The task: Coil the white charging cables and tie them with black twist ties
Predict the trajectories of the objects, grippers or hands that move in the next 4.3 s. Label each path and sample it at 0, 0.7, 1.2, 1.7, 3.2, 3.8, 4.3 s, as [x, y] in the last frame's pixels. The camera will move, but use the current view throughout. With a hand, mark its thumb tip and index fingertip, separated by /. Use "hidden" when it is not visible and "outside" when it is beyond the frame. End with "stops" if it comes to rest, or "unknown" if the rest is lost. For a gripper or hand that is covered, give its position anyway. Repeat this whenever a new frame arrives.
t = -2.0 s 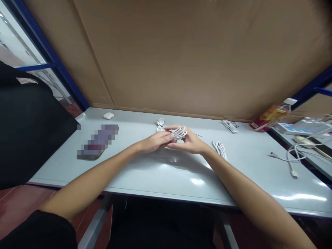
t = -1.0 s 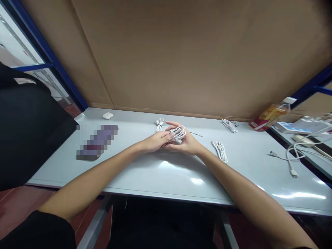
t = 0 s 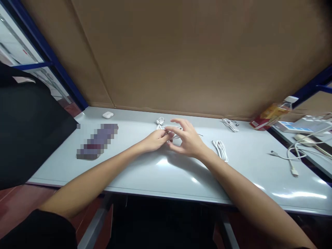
left hand: [175, 132]/[170, 142] [174, 134]/[171, 138] [176, 134]/[173, 137] [174, 132]/[168, 137] [176, 130]/[174, 138] [173, 132]/[168, 136] [175, 136]/[172, 135]
right hand: [170, 141]/[165, 130] [172, 140]/[167, 129] [167, 144]/[165, 129] [171, 136]/[169, 124] [169, 137]/[168, 131] [173, 140]/[169, 135] [174, 140]/[174, 143]

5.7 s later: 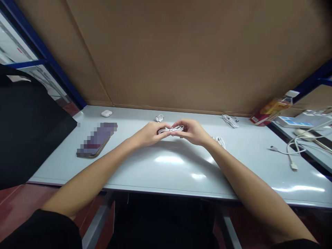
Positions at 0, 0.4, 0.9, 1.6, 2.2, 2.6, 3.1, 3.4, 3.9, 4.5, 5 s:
white charging cable: [171, 129] [169, 132] [171, 131] [173, 121] [171, 123] [172, 126] [166, 133] [166, 133] [173, 129] [171, 128] [168, 120]
black twist tie: hidden hidden hidden hidden [171, 125] [171, 126] [166, 133] [168, 131] [173, 130] [170, 129] hidden
left hand: [172, 133]/[173, 132] [173, 136]/[170, 140] [170, 139]/[176, 141] [170, 125]/[172, 127] [173, 125]/[169, 120] [171, 126]/[173, 120] [169, 120]/[169, 124] [167, 124]/[164, 133] [172, 132]/[167, 144] [171, 137]/[170, 134] [167, 130]/[168, 129]
right hand: [171, 133]/[172, 130] [170, 136]/[171, 133] [167, 132]/[170, 131] [171, 126]/[170, 131] [173, 128]/[173, 134] [177, 129]/[176, 135] [174, 133]/[173, 141] [174, 132]/[173, 138] [176, 133]/[176, 136] [181, 132]/[180, 133] [185, 129]/[184, 130]

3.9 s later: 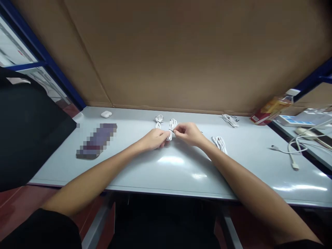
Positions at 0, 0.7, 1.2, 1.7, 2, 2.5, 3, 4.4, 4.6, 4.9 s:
white charging cable: [172, 129] [169, 129] [167, 121] stops
white charging cable: [220, 145] [220, 145] [220, 145] [220, 145] [223, 147] [189, 151] [189, 152] [180, 140] stops
black twist tie: [172, 130] [169, 130] hidden hidden hidden [164, 122] stops
left hand: [171, 132]/[166, 145] [170, 137]/[170, 134] [166, 131]/[167, 130] [162, 129]/[166, 128] [165, 131]/[168, 127] [178, 154]/[178, 149] [179, 151]/[177, 151] [172, 130]/[174, 128] [169, 129]/[172, 124] [167, 132]/[173, 135]
right hand: [175, 133]/[176, 137] [180, 132]/[179, 134] [184, 129]/[183, 130] [207, 128]/[208, 128] [215, 139]/[213, 131] [184, 144]/[180, 139] [186, 149]/[184, 145] [185, 145]/[179, 138] [186, 144]/[179, 133] [185, 144]/[177, 129]

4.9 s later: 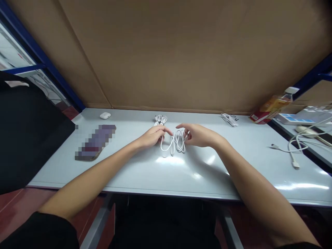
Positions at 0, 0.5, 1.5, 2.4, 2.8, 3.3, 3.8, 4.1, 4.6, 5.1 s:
white charging cable: [175, 142] [172, 140] [170, 137] [168, 142] [181, 141] [177, 141] [169, 142] [165, 140] [165, 144] [167, 142]
left hand: [165, 132]/[172, 135] [172, 147]/[168, 147] [173, 134]/[173, 129] [164, 123]/[161, 114] [153, 128]/[153, 124] [153, 132]/[155, 127] [163, 138]/[163, 140] [169, 144]/[165, 144] [171, 144]/[172, 143] [172, 146]/[170, 137]
right hand: [184, 144]/[176, 129] [177, 142]/[172, 128] [179, 136]/[177, 134] [183, 131]/[178, 125] [205, 135]/[198, 131] [205, 137]/[196, 131] [174, 144]/[178, 138] [167, 140]/[175, 140] [168, 133]/[174, 141] [170, 134]/[175, 143]

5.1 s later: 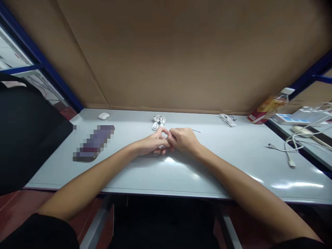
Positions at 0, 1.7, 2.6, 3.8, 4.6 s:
white charging cable: [166, 142] [165, 128] [168, 132] [167, 126] [167, 131]
right hand: [169, 134]/[174, 143] [165, 131]/[169, 137] [169, 139]/[162, 131] [168, 125]/[171, 123] [169, 135]/[170, 142]

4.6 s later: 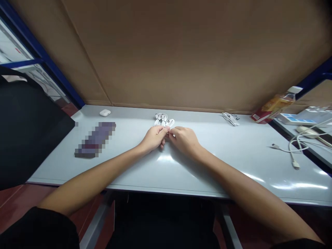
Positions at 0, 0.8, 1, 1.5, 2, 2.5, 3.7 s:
white charging cable: [169, 129] [168, 127] [168, 127] [163, 128] [162, 135] [165, 137] [168, 127]
black twist tie: hidden [170, 130] [171, 131] [167, 133] [163, 135] [166, 135] [170, 126]
left hand: [170, 126]/[167, 136] [171, 128]/[165, 133] [171, 129]/[168, 131] [170, 129]/[168, 126] [168, 123]/[167, 124] [168, 127]/[164, 137] [168, 135]/[169, 133]
right hand: [171, 133]/[172, 140] [171, 132]/[171, 136] [171, 133]/[172, 136] [172, 136]/[175, 140] [168, 137]/[170, 142] [171, 137]/[174, 144] [174, 128]/[174, 128]

